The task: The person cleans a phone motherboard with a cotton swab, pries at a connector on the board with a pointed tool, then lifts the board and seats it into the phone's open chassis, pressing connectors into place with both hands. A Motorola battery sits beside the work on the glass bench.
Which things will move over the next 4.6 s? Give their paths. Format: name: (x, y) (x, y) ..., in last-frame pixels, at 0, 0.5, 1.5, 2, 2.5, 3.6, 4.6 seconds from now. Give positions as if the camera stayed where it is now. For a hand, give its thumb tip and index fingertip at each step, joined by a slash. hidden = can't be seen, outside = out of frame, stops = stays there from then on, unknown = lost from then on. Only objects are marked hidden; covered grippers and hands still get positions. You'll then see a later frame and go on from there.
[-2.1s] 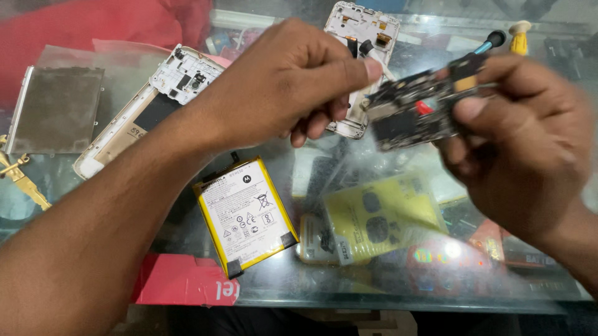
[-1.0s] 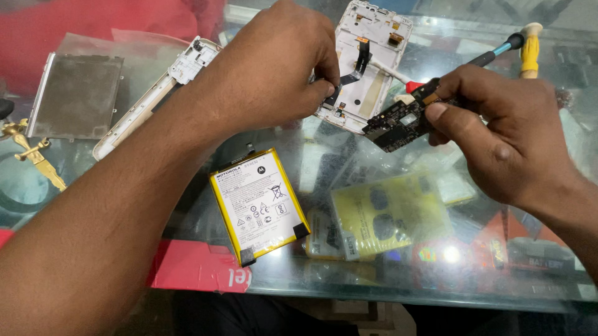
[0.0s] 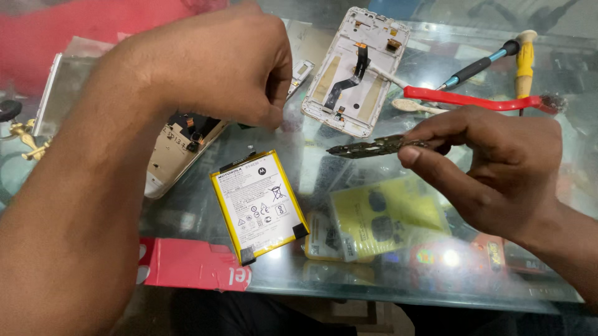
black phone motherboard: (378, 147) (423, 140) (409, 139) (423, 143) (467, 87) (419, 84) (424, 104)
white phone chassis with flex cable: (356, 72) (356, 72) (350, 94) (356, 106) (359, 104) (365, 171) (379, 209)
red-handled brush: (481, 103) (481, 103) (434, 67) (444, 72) (437, 67) stops
black and blue screwdriver: (477, 66) (477, 66) (470, 45) (469, 49) (476, 44) (447, 33) (410, 21)
yellow-handled screwdriver: (525, 65) (525, 65) (534, 58) (525, 55) (523, 49) stops
silver screwdriver with black cap: (387, 76) (387, 76) (385, 73) (391, 81) (432, 157) stops
white toothbrush: (432, 109) (432, 109) (417, 92) (479, 104) (563, 119) stops
left hand: (264, 117)/(261, 110) (315, 123)/(324, 90) (333, 88)/(346, 35) (338, 108)/(340, 55) (335, 107)/(356, 72) (338, 168)/(369, 91) (345, 128)/(374, 94)
right hand: (409, 152)/(419, 142) (464, 121)/(454, 117) (446, 111)/(439, 119) (452, 108)/(446, 117) (519, 58)/(515, 52) (439, 109)/(425, 67) (425, 116)/(459, 72)

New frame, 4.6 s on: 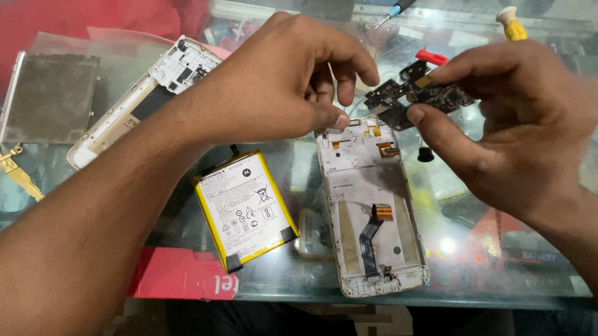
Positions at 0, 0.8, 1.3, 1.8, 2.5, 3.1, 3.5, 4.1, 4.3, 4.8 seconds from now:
black phone motherboard: (416, 95) (425, 79) (405, 111) (389, 106) (378, 107) (367, 132) (356, 142) (358, 136) (361, 128) (357, 131)
left hand: (335, 122)/(364, 86) (332, 123)/(365, 89) (361, 118)/(362, 106) (347, 101)/(347, 95) (348, 106)/(348, 98) (328, 174)/(327, 144) (328, 160)/(334, 116) (338, 161)/(354, 115) (341, 151)/(347, 113) (336, 158)/(355, 115)
right hand: (418, 108)/(452, 60) (425, 86)/(427, 64) (401, 117)/(420, 59) (412, 130)/(419, 74) (408, 114)/(421, 78) (400, 137)/(416, 135) (413, 168)/(400, 154) (433, 133)/(413, 134) (426, 136)/(412, 133) (412, 156)/(406, 140)

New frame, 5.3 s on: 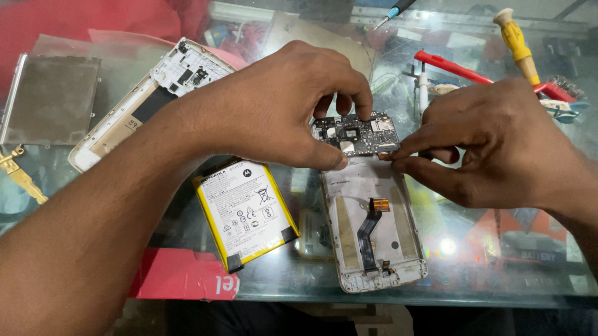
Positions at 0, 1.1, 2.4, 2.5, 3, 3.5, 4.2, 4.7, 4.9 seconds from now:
white phone chassis with flex cable: (370, 203) (370, 203) (370, 196) (368, 196) (370, 196) (367, 194) (356, 199) stops
left hand: (333, 162)/(353, 117) (341, 157)/(366, 123) (318, 171)/(348, 123) (317, 168)/(348, 119) (319, 144)/(352, 100) (331, 160)/(332, 104) (333, 165)/(334, 106) (338, 167)/(343, 107) (335, 169)/(337, 112)
right hand: (412, 167)/(400, 160) (410, 163)/(408, 155) (400, 173)/(386, 130) (397, 173)/(387, 131) (386, 168)/(378, 102) (379, 166)/(376, 99) (372, 174)/(375, 113) (379, 180)/(383, 115) (376, 176)/(379, 116)

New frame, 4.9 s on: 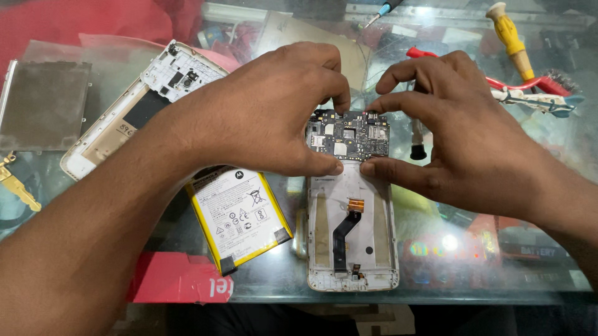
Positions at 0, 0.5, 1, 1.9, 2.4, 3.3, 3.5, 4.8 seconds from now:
black phone motherboard: (349, 135) (349, 133) (347, 100) (350, 126) (350, 123) (348, 127) (351, 135) (378, 100)
left hand: (331, 169)/(332, 111) (335, 162)/(332, 105) (327, 127)/(319, 82) (329, 152)/(329, 98) (328, 150)/(330, 98) (331, 156)/(326, 104) (333, 165)/(326, 111) (358, 127)/(381, 70)
right hand: (372, 174)/(374, 114) (375, 171)/(383, 114) (383, 171)/(393, 112) (385, 177)/(397, 118) (389, 181)/(393, 105) (386, 169)/(379, 100) (380, 176)/(372, 112) (412, 112)/(408, 60)

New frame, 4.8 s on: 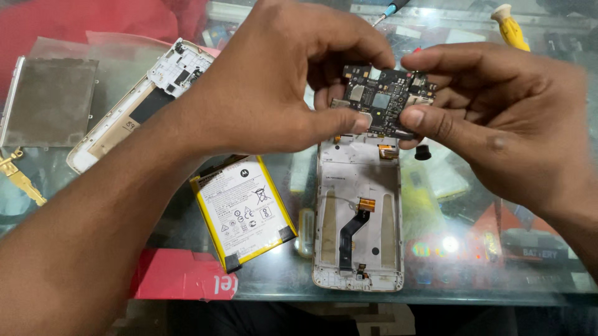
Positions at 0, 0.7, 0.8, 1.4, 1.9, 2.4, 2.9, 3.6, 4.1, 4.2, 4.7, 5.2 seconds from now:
black phone motherboard: (383, 101) (368, 119) (367, 119) (364, 115) (383, 102) (385, 96) (368, 112) (377, 131) (375, 127) (372, 126) (376, 137) (368, 143)
small camera module with orange connector: hidden hidden hidden hidden (181, 118) (191, 113) hidden hidden (381, 82) (384, 89) (397, 123) (394, 127)
left hand: (362, 127)/(387, 71) (327, 86)/(363, 87) (329, 88)/(362, 88) unknown
right hand: (417, 112)/(413, 61) (401, 127)/(388, 85) (402, 128)/(389, 85) (394, 123)/(383, 89) (408, 101)/(399, 68) (412, 95)/(401, 68) (394, 115)/(380, 80) (407, 133)/(398, 94) (404, 130)/(397, 92) (404, 131)/(397, 94) (402, 130)/(402, 100) (408, 147)/(393, 128)

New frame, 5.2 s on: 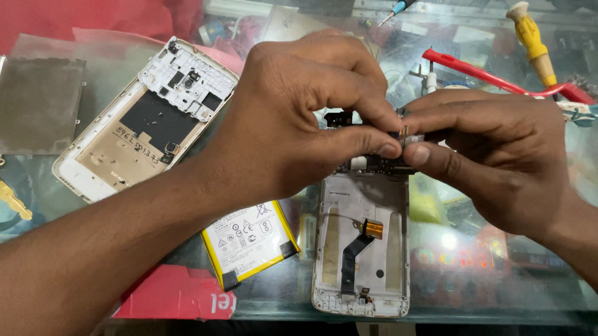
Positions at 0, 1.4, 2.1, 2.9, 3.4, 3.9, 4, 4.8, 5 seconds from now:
black phone motherboard: (374, 149) (376, 151) (373, 150) (377, 137) (378, 129) (379, 132) (379, 132) (382, 127) (385, 122)
small camera module with orange connector: (402, 133) (403, 127) (400, 123) (397, 125) (401, 125) (402, 126) (400, 126) (401, 120) hidden
left hand: (398, 147)/(397, 128) (394, 138)/(396, 118) (388, 137)/(389, 117) (382, 134)/(381, 116) (390, 142)/(383, 119) (387, 142)/(385, 120) (380, 141)/(379, 122) (388, 145)/(389, 103) (379, 123)/(394, 62)
right hand: (416, 155)/(400, 134) (421, 136)/(405, 133) (414, 130)/(399, 129) (407, 135)/(401, 120) (411, 140)/(411, 117) (409, 144)/(409, 115) (408, 143)/(408, 114) (416, 129)/(416, 115) (424, 123)/(423, 108)

